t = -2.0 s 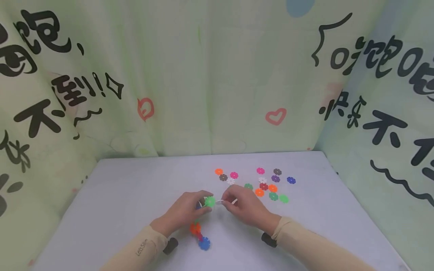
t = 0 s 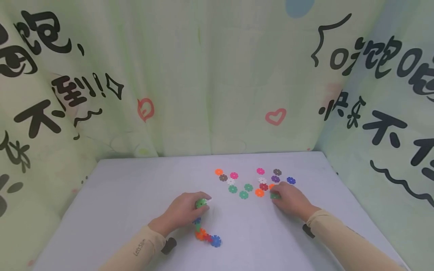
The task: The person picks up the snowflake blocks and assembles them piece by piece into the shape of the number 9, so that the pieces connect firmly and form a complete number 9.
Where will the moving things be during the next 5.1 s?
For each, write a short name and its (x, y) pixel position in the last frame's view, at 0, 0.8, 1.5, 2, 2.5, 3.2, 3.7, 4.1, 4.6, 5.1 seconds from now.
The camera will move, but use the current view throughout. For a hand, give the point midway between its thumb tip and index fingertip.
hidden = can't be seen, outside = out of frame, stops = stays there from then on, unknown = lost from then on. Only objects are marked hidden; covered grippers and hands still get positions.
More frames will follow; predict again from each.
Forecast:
green snowflake block: (275, 196) (266, 196) (223, 202) (217, 201) (218, 200) (220, 198) (220, 200) (217, 202) stops
right hand: (276, 196) (271, 192) (230, 199) (223, 199) (225, 198) (226, 196) (225, 198) (223, 199) (255, 198) (289, 200)

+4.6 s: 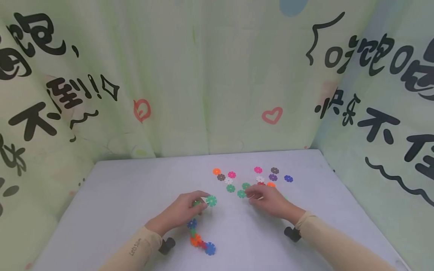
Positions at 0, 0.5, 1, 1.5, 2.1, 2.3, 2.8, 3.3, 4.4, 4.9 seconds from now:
white snowflake block: (205, 199) (205, 200) (205, 199) (204, 199) hidden hidden hidden hidden (196, 203) (196, 203)
green snowflake block: (212, 201) (211, 202) (212, 202) (211, 200) (210, 199) (210, 199) (210, 199) (209, 199) (203, 201) (203, 201)
light green snowflake block: (282, 198) (282, 198) (282, 198) (251, 197) (218, 201) (219, 199) (219, 200) (217, 200) (210, 200) (210, 201)
right hand: (253, 196) (287, 198) (287, 198) (257, 195) (227, 201) (227, 200) (227, 200) (225, 203) (258, 191) (262, 190)

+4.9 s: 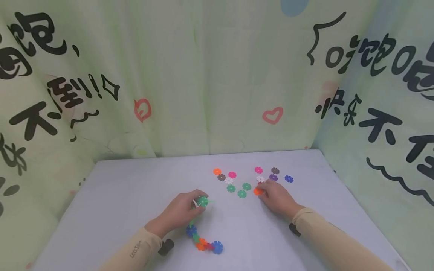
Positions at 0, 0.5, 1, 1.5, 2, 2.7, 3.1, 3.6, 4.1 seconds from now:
multicolored snowflake block chain: (196, 238) (197, 238) (197, 238) (199, 241) (198, 240) (203, 240) stops
orange snowflake block: (257, 192) (255, 194) (225, 202) (220, 201) (218, 202) (221, 198) (218, 199) stops
right hand: (263, 191) (261, 193) (233, 199) (227, 199) (226, 200) (228, 197) (227, 198) (229, 198) (270, 185)

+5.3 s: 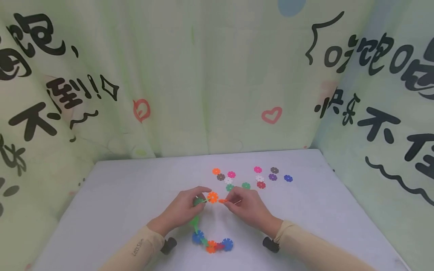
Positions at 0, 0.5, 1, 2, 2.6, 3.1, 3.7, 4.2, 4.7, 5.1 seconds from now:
orange snowflake block: (222, 201) (220, 200) (219, 200) (219, 200) (220, 200) (218, 203) (216, 203) (216, 201) stops
green snowflake block: (241, 193) (241, 193) (241, 193) (241, 193) (241, 193) (241, 193) (242, 194) (234, 200) (223, 200) (223, 199)
right hand: (232, 201) (229, 202) (228, 202) (226, 202) (227, 202) (257, 190) (247, 193) (241, 197) (232, 199) (231, 199)

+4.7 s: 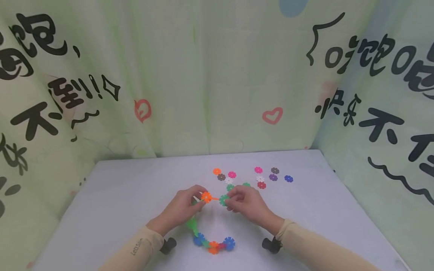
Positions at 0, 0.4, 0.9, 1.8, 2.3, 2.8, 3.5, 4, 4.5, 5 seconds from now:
orange snowflake block: (215, 199) (214, 199) (213, 201) (213, 202) (214, 202) (210, 202) stops
green snowflake block: (224, 200) (223, 199) (222, 200) (221, 202) (220, 201) (217, 200) stops
right hand: (232, 199) (231, 199) (231, 200) (228, 202) (228, 201) (234, 198) (262, 187) (265, 187) stops

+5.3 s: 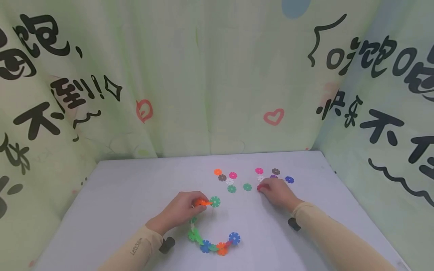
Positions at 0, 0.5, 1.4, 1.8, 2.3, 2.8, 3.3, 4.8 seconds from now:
dark red snowflake block: (260, 188) (224, 197) (222, 199) (221, 200) stops
green snowflake block: (248, 187) (248, 187) (248, 187) (248, 187) (248, 187) (248, 187) (249, 187) (228, 206)
right hand: (264, 188) (231, 197) (228, 202) (227, 202) (228, 205) (255, 189) (253, 187) (235, 204)

